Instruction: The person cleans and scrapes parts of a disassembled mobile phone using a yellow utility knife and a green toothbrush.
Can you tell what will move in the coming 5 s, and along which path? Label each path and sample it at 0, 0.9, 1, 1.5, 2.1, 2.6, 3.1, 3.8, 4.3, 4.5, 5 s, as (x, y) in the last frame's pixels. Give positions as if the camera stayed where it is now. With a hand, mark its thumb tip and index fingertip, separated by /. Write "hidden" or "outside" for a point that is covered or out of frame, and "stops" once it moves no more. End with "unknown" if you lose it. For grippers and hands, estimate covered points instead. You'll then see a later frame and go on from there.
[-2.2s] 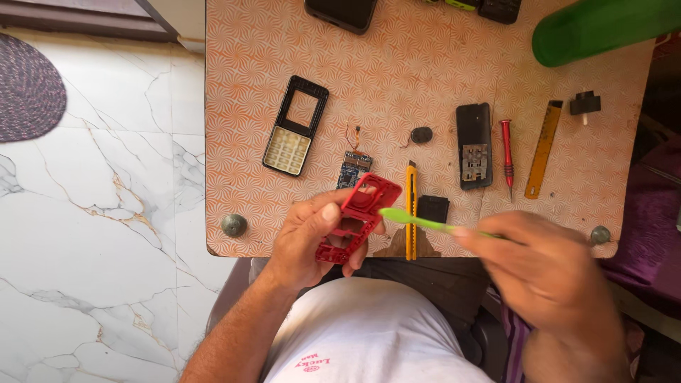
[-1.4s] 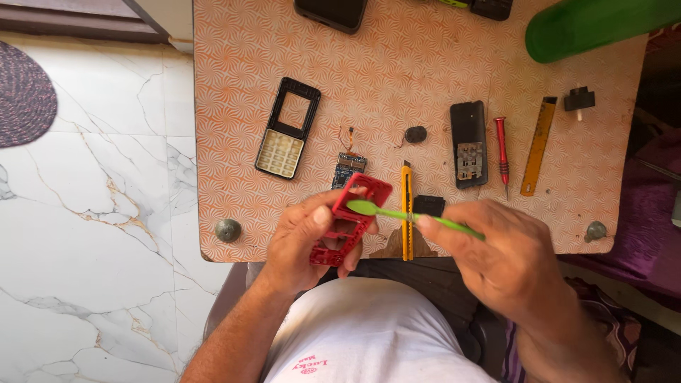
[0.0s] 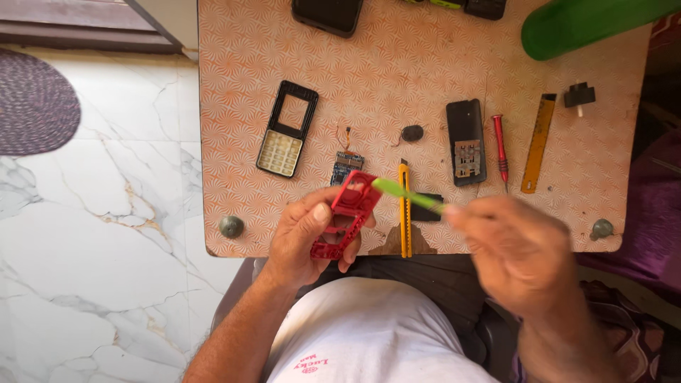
red phone housing frame: (347, 216) (295, 230) (293, 230) (283, 229) (52, 229) (17, 250) (303, 214) (305, 206) (307, 204) (312, 202) (312, 211)
green toothbrush: (449, 210) (471, 217) (473, 217) (458, 221) (422, 188) (508, 195) (430, 226) (371, 186) (378, 203) (382, 207) (395, 200)
left hand: (317, 211)/(354, 190) (303, 247)/(294, 212) (299, 243)/(286, 209) (283, 233)/(269, 195) (44, 277)/(42, 222) (111, 253)/(61, 222) (267, 207)/(324, 175) (269, 192)/(325, 156) (275, 199)/(327, 159) (284, 200)/(329, 159) (283, 203)/(326, 163)
right hand: (456, 223)/(446, 217) (469, 229)/(478, 218) (467, 229)/(477, 218) (455, 226)/(464, 214) (428, 218)/(407, 206) (521, 193)/(493, 171) (426, 238)/(423, 207) (392, 207)/(356, 185) (390, 217)/(376, 207) (402, 228)/(378, 213) (408, 219)/(399, 218)

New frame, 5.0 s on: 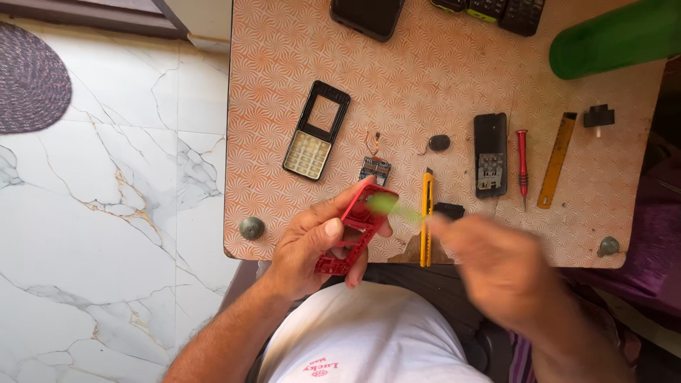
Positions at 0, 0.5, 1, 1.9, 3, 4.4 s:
green toothbrush: (436, 223) (444, 232) (426, 248) (443, 234) (387, 265) (578, 181)
left hand: (333, 222)/(369, 182) (331, 226)/(366, 183) (333, 228)/(367, 182) (324, 221)/(358, 169) (316, 212)/(360, 168) (325, 225)/(354, 186)
right hand: (447, 243)/(442, 242) (449, 255)/(438, 245) (433, 273)/(418, 245) (448, 248)/(437, 232) (405, 267)/(377, 259) (556, 206)/(569, 182)

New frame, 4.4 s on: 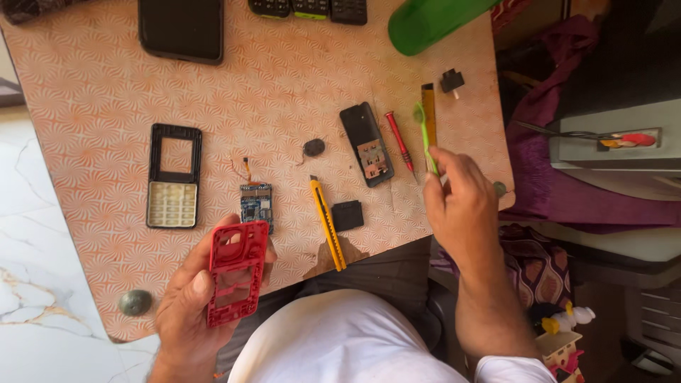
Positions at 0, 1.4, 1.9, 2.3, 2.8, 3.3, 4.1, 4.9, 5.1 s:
red phone housing frame: (236, 273) (233, 278) (237, 274) (259, 276) (263, 279) stops
green toothbrush: (428, 151) (347, 190) stops
yellow utility knife: (328, 223) (382, 250) (396, 261) (348, 257) (348, 260) (347, 260) (347, 267) (348, 271) (345, 273)
left hand: (197, 281)/(232, 221) (187, 287)/(241, 218) (203, 285)/(239, 216) (250, 305)/(257, 227) (252, 306)/(264, 233) (257, 307)/(266, 234) (253, 303)/(265, 236) (257, 309)/(262, 234) (260, 308)/(263, 234)
right hand: (431, 174)/(433, 149) (333, 255)/(328, 204) (328, 262)/(310, 250) (282, 261)/(278, 255) (278, 263)/(270, 253) (275, 264)/(270, 253) (284, 270)/(277, 265) (280, 267)/(274, 259) (277, 266)/(271, 260)

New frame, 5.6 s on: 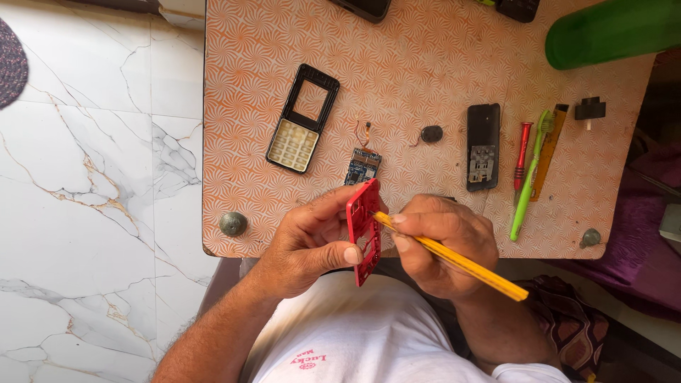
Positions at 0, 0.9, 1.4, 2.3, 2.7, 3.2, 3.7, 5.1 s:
yellow utility knife: (449, 254) (451, 252) (444, 254) (441, 240) (441, 247) stops

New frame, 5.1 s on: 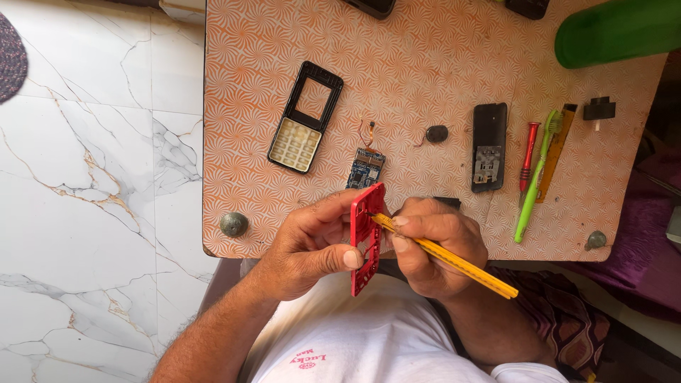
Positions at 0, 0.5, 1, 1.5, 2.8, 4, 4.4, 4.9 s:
yellow utility knife: (444, 254) (450, 257) (442, 257) (443, 251) (440, 253) (437, 249) (446, 245) (455, 240)
left hand: (356, 259)/(375, 196) (352, 256)/(374, 195) (350, 252)/(380, 204) stops
right hand: (401, 230)/(405, 221) (403, 233)/(408, 222) (395, 236)/(400, 226) (398, 227)/(401, 218) (392, 234)/(396, 223) (387, 237)/(393, 223) (392, 226)/(393, 218) (399, 219)/(404, 212)

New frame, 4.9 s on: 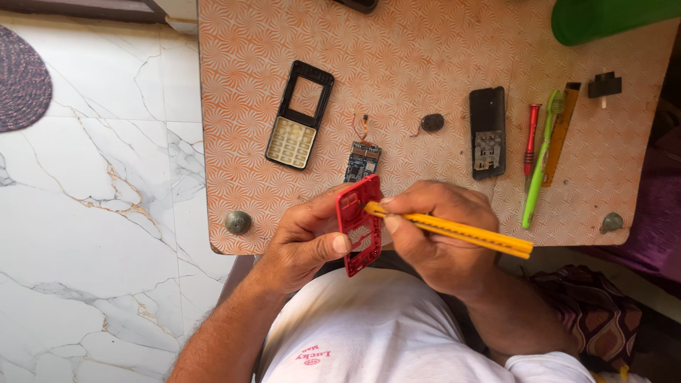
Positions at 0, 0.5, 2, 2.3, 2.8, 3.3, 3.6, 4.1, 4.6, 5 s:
red phone housing frame: (360, 226) (358, 224) (363, 249) (363, 230) (362, 229) (354, 214) (342, 215) (315, 223) (322, 232) (323, 218)
yellow utility knife: (447, 229) (441, 234) (501, 246) (461, 255) (464, 232) (518, 220) (476, 248) (427, 242) (466, 251) (449, 279)
left hand: (342, 243)/(367, 193) (342, 240)/(365, 189) (332, 261)/(381, 209) (340, 242)/(371, 195) (343, 242)/(370, 192) (325, 218)/(366, 182) (313, 212)/(361, 181) (295, 204)/(341, 181) (298, 214)/(338, 202) (331, 203)/(356, 201)
right hand: (390, 211)/(394, 203) (387, 218)/(390, 207) (457, 214)/(480, 206) (412, 238)/(420, 226) (413, 218)/(417, 206) (490, 219)/(492, 205) (442, 234)/(450, 223) (413, 227)/(407, 214) (427, 234)/(431, 219) (403, 265)/(412, 258)

